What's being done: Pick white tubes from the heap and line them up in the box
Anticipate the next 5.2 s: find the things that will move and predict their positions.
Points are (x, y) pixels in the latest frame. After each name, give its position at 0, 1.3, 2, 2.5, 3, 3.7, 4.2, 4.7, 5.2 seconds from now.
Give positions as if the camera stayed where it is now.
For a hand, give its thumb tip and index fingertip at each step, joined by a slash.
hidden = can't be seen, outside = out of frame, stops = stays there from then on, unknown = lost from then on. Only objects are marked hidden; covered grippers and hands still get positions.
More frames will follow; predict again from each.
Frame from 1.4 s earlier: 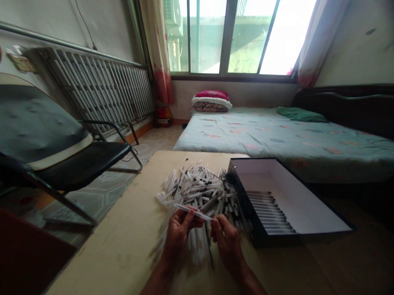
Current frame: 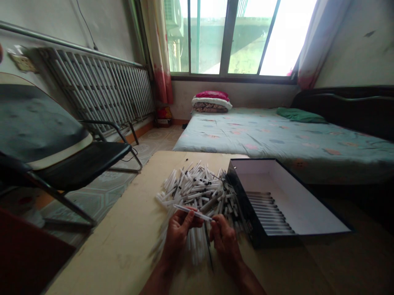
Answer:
translucent white pen tube: (194, 213) (227, 207) (218, 209) (199, 220) (199, 220) (199, 224) (248, 186) (254, 188) (254, 192)
small clear pen cap: hidden hidden (194, 192) (183, 203) (183, 207) hidden hidden hidden hidden
left hand: (194, 213)/(195, 211) (204, 206)/(209, 204) (198, 195)/(197, 192) (183, 203)/(182, 198) (189, 205)/(189, 204) (189, 206)/(194, 207) (176, 210)/(175, 200) (183, 212)/(180, 203) (181, 211)/(180, 203)
right hand: (213, 223)/(211, 230) (227, 217)/(223, 213) (221, 221)/(215, 220) (206, 232)/(203, 232) (206, 231)/(201, 232) (204, 227)/(200, 242) (247, 200)/(239, 199) (251, 186)/(252, 183) (252, 181)/(252, 185)

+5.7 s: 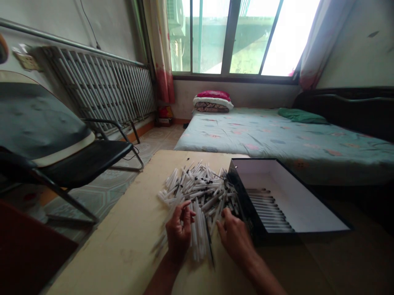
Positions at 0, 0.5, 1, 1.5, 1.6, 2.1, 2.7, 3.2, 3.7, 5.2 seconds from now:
translucent white pen tube: hidden (223, 212) (200, 212) (188, 207) (188, 208) (179, 205) (186, 207) (199, 215) (178, 203) (184, 205)
thin pen refill: hidden hidden hidden hidden (214, 198) (209, 208) (204, 219) hidden hidden hidden
small dark pen tip: hidden hidden hidden hidden hidden hidden hidden hidden (225, 212) (210, 217)
left hand: (190, 211)/(191, 203) (196, 214)/(197, 207) (202, 212)/(199, 200) (189, 204)/(184, 196) (189, 204)/(184, 197) (180, 202)/(179, 205) (183, 202)/(182, 205) (199, 210)/(197, 211) (174, 203)/(174, 202) (186, 204)/(185, 204)
right hand: (220, 221)/(219, 220) (222, 226)/(222, 221) (204, 231)/(203, 229) (219, 204)/(213, 206) (218, 203)/(213, 205) (215, 208)/(211, 210) (208, 223)/(202, 225) (219, 206)/(210, 210) (226, 212)/(225, 216) (210, 218)/(213, 219)

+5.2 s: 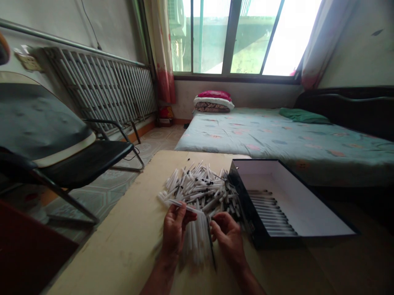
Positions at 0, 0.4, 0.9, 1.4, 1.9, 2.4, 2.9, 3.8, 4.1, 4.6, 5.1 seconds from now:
translucent white pen tube: (185, 206) (185, 207) (190, 209) (192, 209) (195, 211) (195, 211) (195, 211) (194, 210) (196, 211) (196, 211) (235, 204)
left hand: (187, 205)/(185, 206) (188, 205)/(186, 206) (190, 206)/(188, 206) (192, 207)/(191, 208) (195, 210)/(193, 208) (195, 209)/(192, 208) (196, 210)/(193, 209) (194, 209)/(192, 208) (196, 210)/(193, 209) (196, 210)/(194, 209) (204, 216)/(205, 214)
right hand: (211, 220)/(214, 221) (213, 224)/(215, 222) (215, 224)/(212, 223) (211, 225)/(210, 223) (214, 220)/(212, 224) (214, 222)/(211, 229) (215, 222)/(212, 234) (213, 223)/(210, 224) (215, 222)/(213, 236) (214, 223)/(212, 232) (234, 215)/(230, 211)

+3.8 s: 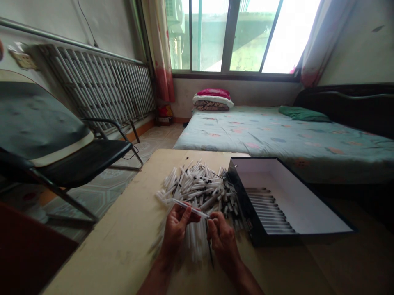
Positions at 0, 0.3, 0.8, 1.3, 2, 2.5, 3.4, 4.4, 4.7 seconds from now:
translucent white pen tube: (191, 209) (193, 210) (193, 210) (233, 202) (231, 203) (226, 203) (196, 218) (198, 221) (198, 223)
small clear pen cap: hidden hidden hidden hidden hidden (203, 207) (181, 204) (188, 208) hidden
left hand: (191, 208)/(189, 207) (193, 208)/(190, 208) (193, 209)/(191, 208) (201, 215)/(202, 213) (212, 221)/(212, 218) (207, 209)/(207, 211) (181, 200)/(182, 196) (190, 205)/(191, 204) (188, 205)/(191, 205)
right hand: (210, 221)/(208, 222) (212, 221)/(210, 235) (211, 222)/(209, 231) (232, 213)/(227, 209) (232, 213)/(227, 209) (230, 215)/(224, 213) (205, 232)/(201, 229) (203, 230)/(199, 235) (200, 227)/(197, 241)

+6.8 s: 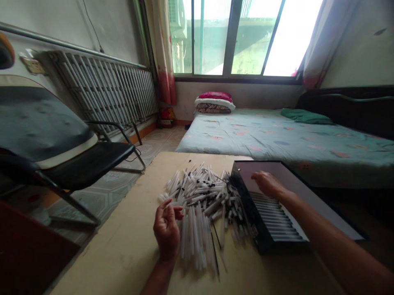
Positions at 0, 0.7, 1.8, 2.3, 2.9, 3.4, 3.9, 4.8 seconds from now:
translucent white pen tube: hidden hidden (184, 212) (182, 209) (202, 222) (184, 206) (186, 208) (193, 212)
thin pen refill: (217, 236) (217, 236) (217, 236) (208, 232) hidden hidden hidden hidden
left hand: (172, 207)/(172, 200) (185, 211)/(184, 204) (184, 205)/(186, 210) (179, 204)/(180, 207) (204, 221)/(206, 222) (180, 208)/(181, 206) (184, 207)/(185, 206) (196, 212)/(196, 211)
right hand: (257, 179)/(251, 179) (223, 229)/(221, 225) (224, 245)/(221, 248) (218, 245)/(216, 249) (222, 241)/(219, 235) (233, 219)/(227, 222) (228, 214)/(225, 215) (215, 226)/(214, 222)

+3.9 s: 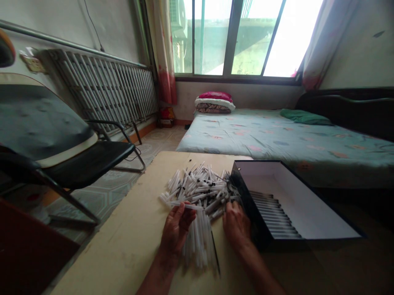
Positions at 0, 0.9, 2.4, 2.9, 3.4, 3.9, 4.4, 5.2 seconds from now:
translucent white pen tube: (187, 206) (195, 211) (196, 211) stops
left hand: (185, 206)/(186, 205) (197, 210)/(197, 209) (197, 211)/(198, 210) stops
right hand: (229, 212)/(226, 213) (216, 224)/(215, 220) (222, 224)/(215, 228) (218, 225)/(216, 237) (217, 225)/(214, 232) (219, 224)/(217, 238) (220, 224)/(216, 232) (218, 225)/(215, 231)

